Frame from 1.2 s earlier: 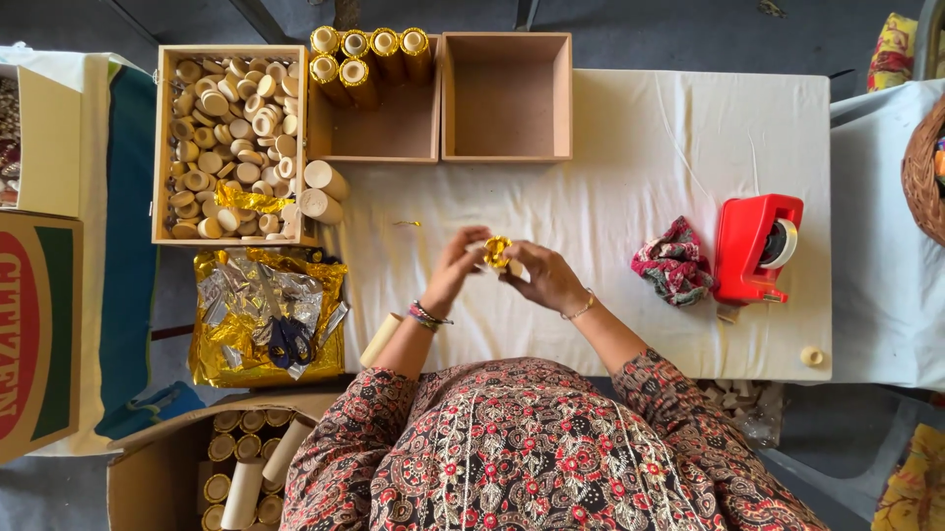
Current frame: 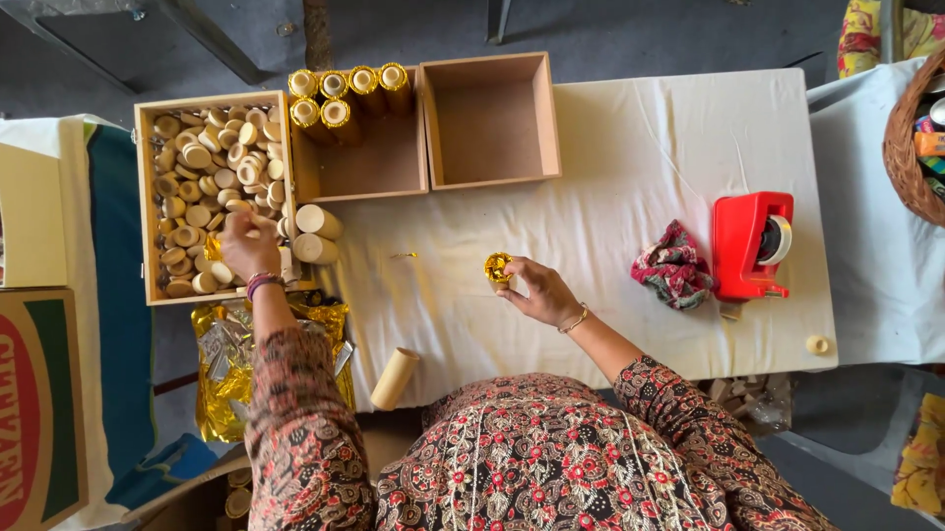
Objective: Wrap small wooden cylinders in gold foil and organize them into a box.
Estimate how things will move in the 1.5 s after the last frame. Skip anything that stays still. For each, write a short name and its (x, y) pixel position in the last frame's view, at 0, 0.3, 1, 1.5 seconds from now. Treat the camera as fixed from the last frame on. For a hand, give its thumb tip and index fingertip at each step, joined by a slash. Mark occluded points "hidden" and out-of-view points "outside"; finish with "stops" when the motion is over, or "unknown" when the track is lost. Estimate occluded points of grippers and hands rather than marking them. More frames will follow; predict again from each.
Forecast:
gold foil-wrapped cylinder: (499, 270) (486, 269) (487, 283) (480, 278)
round wooden cap: hidden (420, 247) (482, 278) (483, 273)
left hand: (262, 224)/(253, 212) (419, 263)/(408, 244) (489, 285)/(473, 260) (480, 273)/(482, 265)
right hand: (498, 292)/(508, 270) (492, 292)/(498, 263) (493, 300)/(497, 260) (487, 298)/(487, 265)

